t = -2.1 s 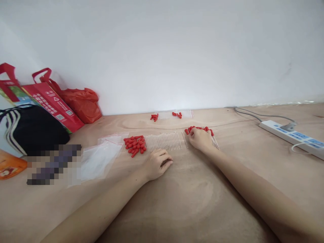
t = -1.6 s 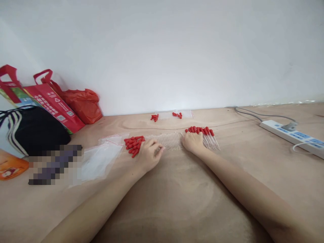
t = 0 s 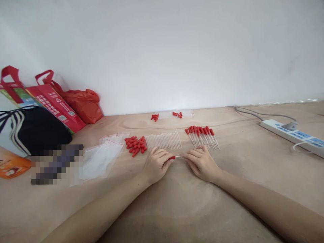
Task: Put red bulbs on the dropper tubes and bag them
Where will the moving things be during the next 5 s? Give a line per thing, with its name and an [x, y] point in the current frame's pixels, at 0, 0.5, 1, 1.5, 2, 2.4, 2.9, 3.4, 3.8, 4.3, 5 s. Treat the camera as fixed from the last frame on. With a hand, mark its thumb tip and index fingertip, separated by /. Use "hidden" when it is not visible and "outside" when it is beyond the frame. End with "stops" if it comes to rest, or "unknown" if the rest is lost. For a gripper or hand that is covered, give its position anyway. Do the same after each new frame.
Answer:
red rubber bulb: [173, 157] [173, 163] [172, 164] [172, 162] [189, 127] [188, 128] [186, 130] stops
clear dropper tube: [180, 157] [179, 162] [179, 164] [178, 162] hidden hidden hidden hidden [191, 139] stops
red rubber bulb: hidden hidden hidden hidden hidden hidden hidden [142, 139] [158, 141] [173, 161] [174, 158]
clear dropper tube: hidden hidden hidden hidden hidden hidden [178, 138] [182, 136] [193, 145] [188, 151] [182, 157]
left hand: [173, 160]/[175, 159] [174, 163]/[174, 165] [175, 165]/[174, 167] [175, 163]/[174, 164] [171, 162]/[173, 160] [170, 162]/[173, 161] [170, 160]/[170, 159] [145, 141]/[142, 142] [154, 141]/[153, 140] [176, 163]/[176, 155] [174, 158]/[176, 160]
right hand: [188, 159]/[181, 158] [190, 160]/[179, 160] [186, 164]/[180, 167] [181, 164]/[179, 165] [193, 133]/[193, 131] [191, 134]/[192, 133] [179, 138]/[182, 140] [183, 139]/[185, 140] [197, 149]/[194, 147] [193, 154]/[189, 154] [188, 160]/[183, 160]

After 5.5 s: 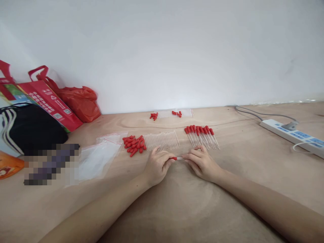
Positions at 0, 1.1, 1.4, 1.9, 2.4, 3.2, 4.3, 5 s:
red rubber bulb: [174, 159] [172, 160] [183, 133] [183, 129] stops
clear dropper tube: [182, 159] [177, 160] [190, 140] hidden hidden hidden [187, 140] [187, 140]
red rubber bulb: hidden hidden hidden hidden hidden [141, 140] [170, 157] [172, 158]
clear dropper tube: hidden hidden hidden hidden [177, 138] [183, 136] [186, 148] [181, 158]
left hand: [174, 159]/[176, 162] [175, 161]/[173, 162] [168, 156]/[167, 150] [169, 160]/[169, 161] [170, 158]/[168, 158] [146, 143]/[141, 143] [168, 156]/[167, 158] [173, 159]/[174, 160]
right hand: [187, 161]/[182, 160] [180, 163]/[178, 163] [191, 143]/[188, 142] [185, 136]/[185, 134] [179, 136]/[180, 138] [187, 139]/[189, 140] [194, 153]/[186, 150] [187, 160]/[183, 160]

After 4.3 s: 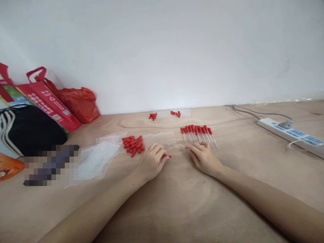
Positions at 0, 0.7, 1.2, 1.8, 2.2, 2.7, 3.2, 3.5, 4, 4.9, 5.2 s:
red rubber bulb: [169, 157] [171, 157] [172, 157] [170, 163] [171, 162] [186, 128] [183, 129] stops
clear dropper tube: [185, 147] [180, 157] [180, 157] [178, 162] [177, 162] hidden hidden hidden hidden [185, 139] [185, 139]
red rubber bulb: hidden hidden hidden hidden hidden hidden hidden hidden [126, 136] [164, 148] [171, 160]
clear dropper tube: hidden hidden hidden hidden hidden hidden hidden [174, 138] [172, 136] [192, 151] [188, 151]
left hand: [167, 156]/[166, 157] [171, 158]/[173, 159] [172, 158]/[173, 159] [174, 163]/[173, 165] [174, 163]/[173, 165] [168, 160]/[170, 152] [169, 160]/[170, 159] [169, 161]/[169, 159] [133, 134]/[129, 135] [159, 147]/[159, 148] [169, 162]/[170, 156]
right hand: [192, 152]/[185, 149] [186, 159]/[182, 159] [186, 159]/[182, 158] [187, 162]/[181, 164] [181, 162]/[180, 166] [190, 134]/[189, 134] [186, 134]/[187, 133] [174, 137]/[178, 137] [172, 136]/[174, 138] [195, 153]/[196, 155] [194, 154]/[188, 153]

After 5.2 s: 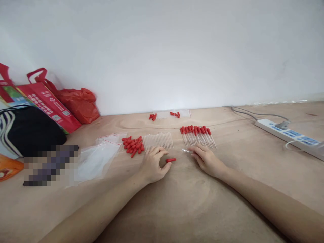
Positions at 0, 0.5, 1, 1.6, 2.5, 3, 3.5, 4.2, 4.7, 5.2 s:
red rubber bulb: [171, 160] [171, 156] [172, 159] [171, 163] [186, 128] [176, 131] [173, 133] [177, 131] stops
clear dropper tube: [188, 151] [181, 156] [180, 159] [179, 162] [180, 146] [180, 140] [177, 141] hidden hidden hidden
left hand: [169, 163]/[170, 156] [171, 157]/[172, 157] [173, 160]/[174, 162] [175, 164]/[174, 166] [168, 160]/[169, 153] [168, 160]/[169, 161] [169, 161]/[169, 161] [169, 161]/[169, 161] [126, 134]/[125, 135] [127, 137]/[126, 138]
right hand: [194, 154]/[188, 153] [188, 160]/[182, 159] [186, 161]/[181, 161] [188, 163]/[182, 165] [192, 136]/[189, 135] [187, 134]/[186, 134] [177, 137]/[180, 139] [179, 134]/[181, 135] [172, 137]/[175, 137] [175, 137]/[177, 139]

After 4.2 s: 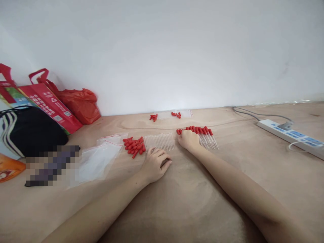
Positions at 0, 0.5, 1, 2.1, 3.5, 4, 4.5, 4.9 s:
red rubber bulb: hidden [123, 136] [124, 137] [171, 158] [174, 164] [177, 164] [181, 138] [187, 129]
clear dropper tube: hidden [172, 139] [175, 136] [183, 158] [181, 163] [180, 164] [189, 142] hidden
left hand: [170, 162]/[170, 162] [127, 134]/[127, 136] [128, 137]/[127, 138] [172, 160]/[173, 157] [176, 165]/[176, 167] [177, 164]/[177, 166] [173, 161]/[172, 144] [172, 163]/[174, 161]
right hand: [180, 135]/[183, 136] [174, 138]/[176, 138] [177, 137]/[179, 140] [189, 159]/[185, 160] [185, 163]/[183, 165] [181, 163]/[181, 166] [189, 143]/[186, 143] [189, 134]/[189, 134]

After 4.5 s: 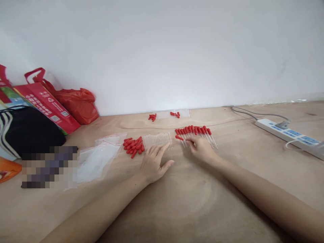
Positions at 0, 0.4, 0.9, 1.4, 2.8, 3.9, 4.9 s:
red rubber bulb: [179, 138] [186, 128] [178, 132] stops
red rubber bulb: hidden hidden hidden [122, 136] [174, 159] [173, 164] [182, 128]
clear dropper tube: hidden hidden hidden [170, 138] [183, 159] [180, 163] [187, 134]
left hand: [171, 160]/[170, 143] [171, 163]/[173, 161] [172, 164]/[173, 161] [125, 136]/[125, 137] [173, 159]/[175, 159] [176, 164]/[176, 166] [170, 161]/[170, 161]
right hand: [188, 143]/[184, 143] [188, 134]/[187, 133] [179, 135]/[180, 136] [172, 138]/[174, 138] [189, 161]/[184, 160] [186, 163]/[183, 166] [185, 134]/[185, 131]

